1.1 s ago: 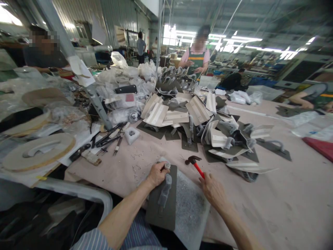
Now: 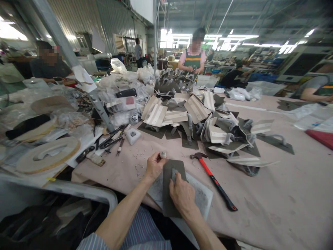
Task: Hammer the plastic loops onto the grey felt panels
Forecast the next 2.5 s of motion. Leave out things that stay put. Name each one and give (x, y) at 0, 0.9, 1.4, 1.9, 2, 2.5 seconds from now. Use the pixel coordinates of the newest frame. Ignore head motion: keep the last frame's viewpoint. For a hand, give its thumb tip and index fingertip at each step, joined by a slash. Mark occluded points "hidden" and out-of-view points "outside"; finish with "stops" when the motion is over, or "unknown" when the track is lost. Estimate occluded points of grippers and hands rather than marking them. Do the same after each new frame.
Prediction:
claw hammer with red and black handle: (211, 176) (209, 172) (209, 170) (212, 153) (237, 150) (212, 176)
small metal punch: (162, 156) (171, 159) (173, 161) (175, 163) stops
left hand: (167, 158)/(165, 157) (176, 162)/(175, 161) (175, 166)/(176, 165) stops
right hand: (173, 179)/(176, 176) (216, 184)/(219, 184) (207, 172)/(208, 176) (216, 172)/(219, 176) (222, 172)/(222, 176) (217, 186)/(219, 191)

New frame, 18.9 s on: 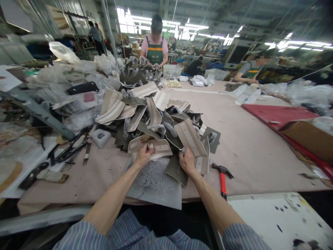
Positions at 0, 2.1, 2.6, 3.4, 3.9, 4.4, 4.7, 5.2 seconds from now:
claw hammer with red and black handle: (223, 185) hidden (221, 187) (168, 161) (155, 160) (151, 160) (164, 145) (167, 172)
small metal punch: (150, 147) (131, 162) (133, 162) (134, 164) (137, 165) stops
grey felt panel with plastic loop: (178, 167) (136, 194) (136, 195) (135, 196) (136, 196) (135, 195) (135, 195) (135, 197)
left hand: (155, 148)/(153, 148) (135, 163)/(135, 161) (137, 164)/(137, 163) (138, 166)/(139, 165) (138, 169)/(141, 168) stops

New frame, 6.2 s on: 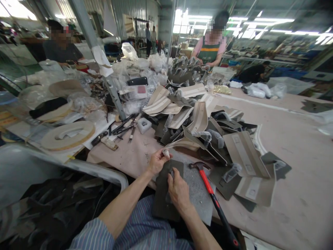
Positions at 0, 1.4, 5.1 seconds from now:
grey felt panel with plastic loop: (169, 190) (167, 189) (180, 177)
left hand: (171, 157)/(169, 152) (170, 163)/(169, 163) unknown
right hand: (170, 175)/(172, 169) (190, 179)/(189, 174) (202, 174)/(193, 163)

